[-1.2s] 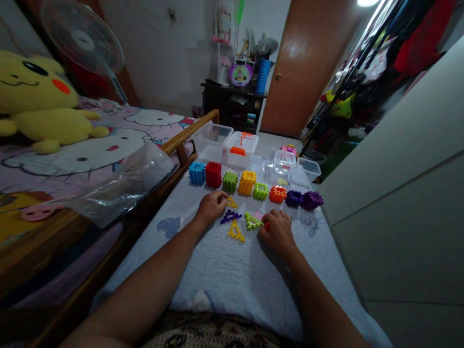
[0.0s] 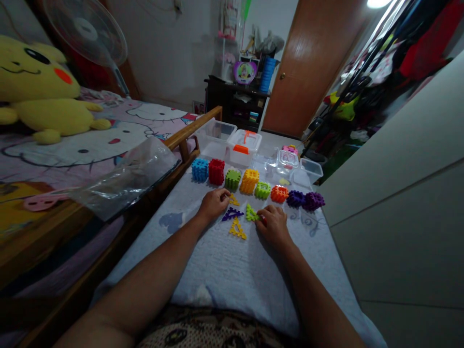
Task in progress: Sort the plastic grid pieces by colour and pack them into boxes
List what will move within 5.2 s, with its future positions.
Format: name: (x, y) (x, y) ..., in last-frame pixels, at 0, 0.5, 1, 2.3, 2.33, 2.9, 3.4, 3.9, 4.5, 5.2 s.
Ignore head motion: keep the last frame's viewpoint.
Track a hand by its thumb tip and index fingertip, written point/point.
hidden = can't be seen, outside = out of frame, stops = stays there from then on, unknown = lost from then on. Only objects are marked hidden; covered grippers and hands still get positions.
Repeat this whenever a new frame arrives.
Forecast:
lime green triangle grid piece: (251, 214) (251, 214) (252, 216) (264, 186) stops
dark purple triangle grid piece: (232, 214) (232, 214) (232, 214) (232, 214) (232, 214) (234, 213) (235, 215) (235, 213) (255, 210) (253, 210)
right hand: (257, 220)/(257, 217) (257, 220)/(257, 216) (259, 221)/(258, 219) (259, 207)/(258, 200) (255, 210)/(253, 204) (241, 219)/(239, 215) (241, 220)/(238, 217) (244, 219)/(239, 217) (261, 215)/(259, 211) (263, 215)/(262, 214)

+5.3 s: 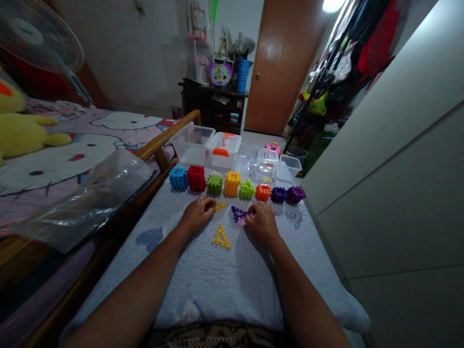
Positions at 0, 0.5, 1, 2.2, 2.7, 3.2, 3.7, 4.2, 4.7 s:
dark purple triangle grid piece: (239, 214) (279, 191) (280, 191) (279, 190) hidden hidden hidden hidden hidden
orange triangle grid pieces: (258, 230) (258, 230) (258, 230) (256, 227) (255, 223) (255, 222) (258, 215) stops
right hand: (250, 215)/(248, 215) (284, 199)/(285, 199) (286, 197)/(286, 199) (261, 221)/(259, 218) (256, 240)/(260, 232) (262, 224)/(256, 226) (263, 213)/(257, 207) (269, 221)/(269, 219) (270, 221)/(271, 222)

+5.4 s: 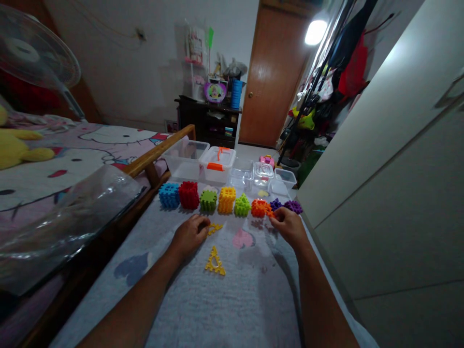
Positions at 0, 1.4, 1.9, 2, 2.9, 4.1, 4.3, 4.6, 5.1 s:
orange triangle grid pieces: (266, 210) (259, 202) hidden hidden hidden hidden hidden hidden hidden
yellow triangle grid piece: (215, 228) (225, 234) (238, 236) (238, 235) (232, 242) (241, 242) stops
yellow triangle grid piece: (214, 263) (214, 263) (216, 263) (215, 263) (226, 242) (239, 245) stops
left hand: (207, 228)/(210, 227) (222, 241)/(227, 231) (211, 271)/(221, 251) (209, 269)/(219, 254) (222, 242)/(227, 242) (228, 245)/(230, 241) (236, 263)/(233, 248) (234, 252)/(232, 250) (234, 250)/(232, 251)
right hand: (272, 219)/(274, 220) (232, 239)/(230, 232) (247, 237)/(242, 236) (249, 239)/(241, 234) (231, 253)/(229, 233) (239, 250)/(248, 244) (247, 246)/(248, 245) (249, 244)/(248, 246) (252, 237)/(249, 239)

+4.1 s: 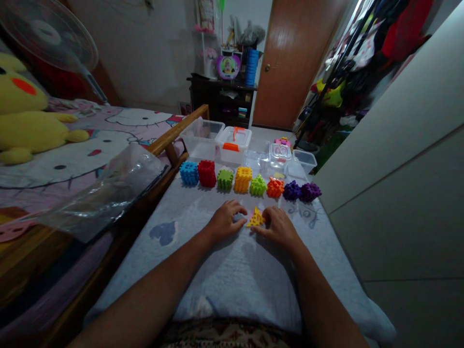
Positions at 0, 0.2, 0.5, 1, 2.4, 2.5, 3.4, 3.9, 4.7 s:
yellow triangle grid piece: (256, 219) (255, 219) (255, 218) (256, 219) (245, 173) (246, 170) (245, 171) (244, 169) hidden
yellow triangle grid piece: (254, 221) (254, 221) (254, 220) (255, 221) (244, 175) (246, 172) (244, 173) (243, 171) hidden
left hand: (244, 220)/(247, 217) (252, 236)/(249, 223) (250, 227)/(248, 225) (250, 225)/(248, 226) (244, 184)/(241, 183) (243, 177)/(241, 176) (247, 177)/(240, 176) (253, 213)/(253, 215) (252, 214)/(254, 216)
right hand: (255, 226)/(263, 221) (262, 223)/(263, 222) (264, 221)/(263, 223) (268, 216)/(264, 217) (271, 211)/(266, 208) (270, 211)/(265, 208) (269, 214)/(264, 211) (271, 212)/(264, 210) (309, 173)/(303, 165)

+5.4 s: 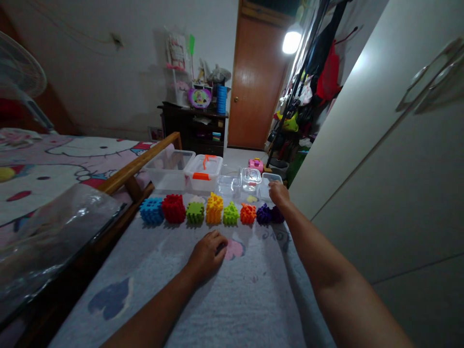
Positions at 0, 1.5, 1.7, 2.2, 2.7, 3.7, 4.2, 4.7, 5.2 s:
small clear plastic box: (271, 184) (240, 248) stops
left hand: (224, 249)/(227, 250) (237, 276)/(224, 222) stops
right hand: (273, 189)/(268, 189) (242, 267)/(236, 265) (245, 264)/(239, 256) (273, 227)/(270, 219) (272, 222)/(269, 206) (279, 223)/(273, 206) (278, 224)/(270, 207) (278, 222)/(274, 209) (283, 220)/(277, 209)

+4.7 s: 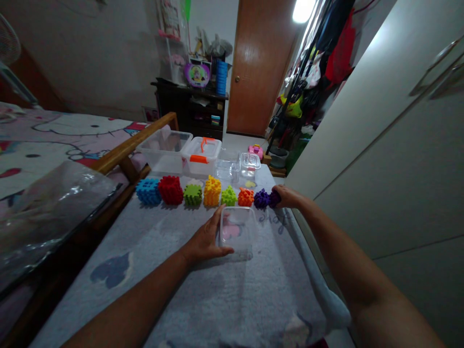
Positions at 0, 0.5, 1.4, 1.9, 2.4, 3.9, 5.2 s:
stack of purple grid pieces: (276, 197) (277, 196) (236, 223) (230, 233) (231, 234) (236, 231) (236, 231)
right hand: (275, 207)/(271, 194) (280, 205)/(275, 194) (235, 237)/(237, 223) (230, 234)/(226, 223) (229, 234)/(226, 225) (281, 209)/(277, 188) (278, 205)/(273, 193)

